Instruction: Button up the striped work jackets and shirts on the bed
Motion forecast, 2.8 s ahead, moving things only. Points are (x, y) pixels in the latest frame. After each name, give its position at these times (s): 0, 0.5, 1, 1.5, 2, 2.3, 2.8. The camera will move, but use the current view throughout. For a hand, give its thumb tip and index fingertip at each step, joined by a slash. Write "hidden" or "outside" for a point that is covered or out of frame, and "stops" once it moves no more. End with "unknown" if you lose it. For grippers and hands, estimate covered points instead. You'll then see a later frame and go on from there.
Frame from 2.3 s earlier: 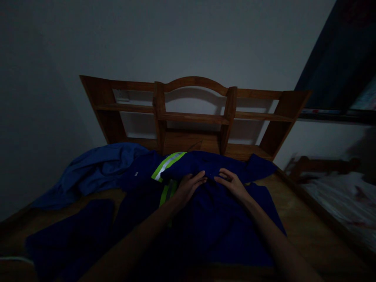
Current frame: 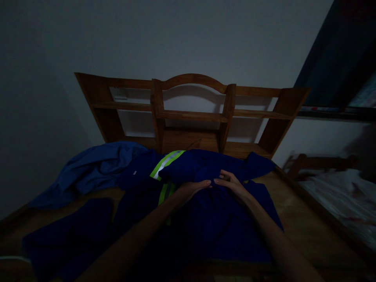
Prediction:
left hand: (210, 181)/(213, 181) (210, 184)/(211, 181) (212, 187)/(215, 186) (209, 181)/(211, 182) (208, 181)/(205, 179) (210, 182)/(207, 183) (205, 177)/(203, 175)

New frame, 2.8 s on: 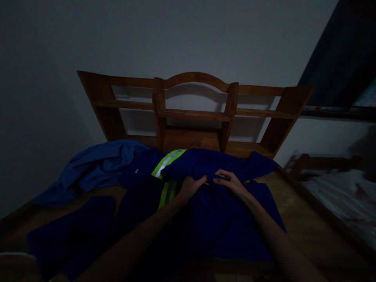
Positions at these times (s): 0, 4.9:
dark blue work jacket with reflective stripes: (198, 202) (100, 173)
left hand: (207, 176)/(204, 174) (72, 177)/(9, 173)
right hand: (216, 180)/(215, 179) (198, 182)/(196, 187)

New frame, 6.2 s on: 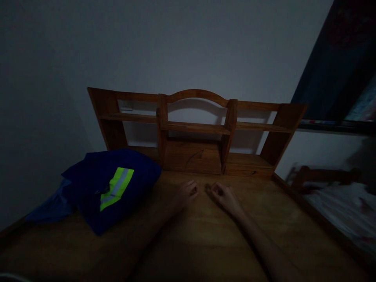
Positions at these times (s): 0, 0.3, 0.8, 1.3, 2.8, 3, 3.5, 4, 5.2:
left hand: (199, 192)/(198, 192) (200, 195)/(201, 195) (205, 205)/(206, 203) (205, 199)/(208, 199) (204, 199)/(207, 197) (203, 198)/(207, 197) (202, 199)/(201, 199) (203, 200)/(200, 200) (204, 201)/(204, 199)
right hand: (212, 191)/(213, 193) (206, 194)/(206, 199) (205, 200)/(209, 204) (209, 197)/(214, 201) (209, 196)/(212, 202) (209, 196)/(210, 201) (209, 194)/(207, 199) (209, 195)/(207, 201) (208, 197)/(208, 202)

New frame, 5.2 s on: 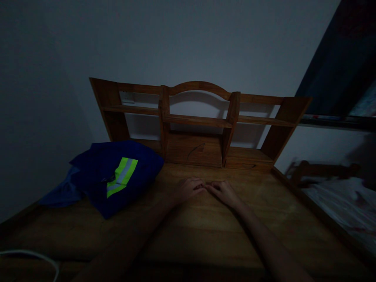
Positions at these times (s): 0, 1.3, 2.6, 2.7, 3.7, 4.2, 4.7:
dark blue work jacket with reflective stripes: (117, 175) (117, 175) (117, 175) (117, 175) (125, 187) (193, 198) (199, 204)
left hand: (205, 190)/(205, 189) (203, 186)/(205, 186) (200, 185)/(204, 184) (199, 184)/(204, 183) (156, 163)/(163, 155) (195, 195)/(196, 169) (198, 211)/(187, 172)
right hand: (209, 187)/(209, 192) (209, 186)/(206, 190) (209, 185)/(207, 189) (210, 184)/(208, 189) (180, 220)/(196, 182) (233, 209)/(240, 176) (225, 207)/(225, 179)

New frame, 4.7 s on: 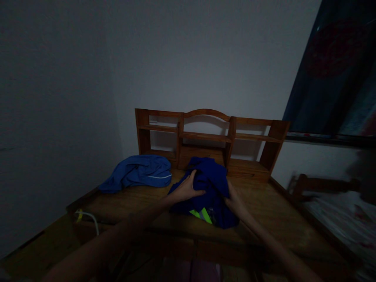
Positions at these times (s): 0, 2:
dark blue work jacket with reflective stripes: (206, 192) (224, 184)
left hand: (205, 194)/(198, 170) (182, 131)/(179, 132)
right hand: (223, 195)/(223, 176) (230, 117)/(224, 115)

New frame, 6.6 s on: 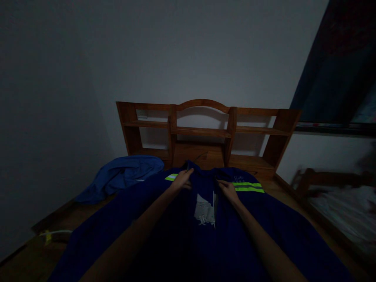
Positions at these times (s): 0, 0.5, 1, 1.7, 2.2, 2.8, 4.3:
dark blue work jacket with reflective stripes: (201, 221) (205, 216) stops
left hand: (193, 170)/(194, 177) (205, 187)/(204, 180) (202, 182)/(201, 180) (204, 186)/(204, 186) (206, 186)/(206, 185) (206, 188)/(206, 187) (205, 184)/(205, 184)
right hand: (220, 184)/(215, 181) (214, 191)/(214, 182) (215, 190)/(214, 176) (220, 196)/(214, 196) (222, 199)/(217, 198) (220, 192)/(213, 190) (211, 185)/(208, 183)

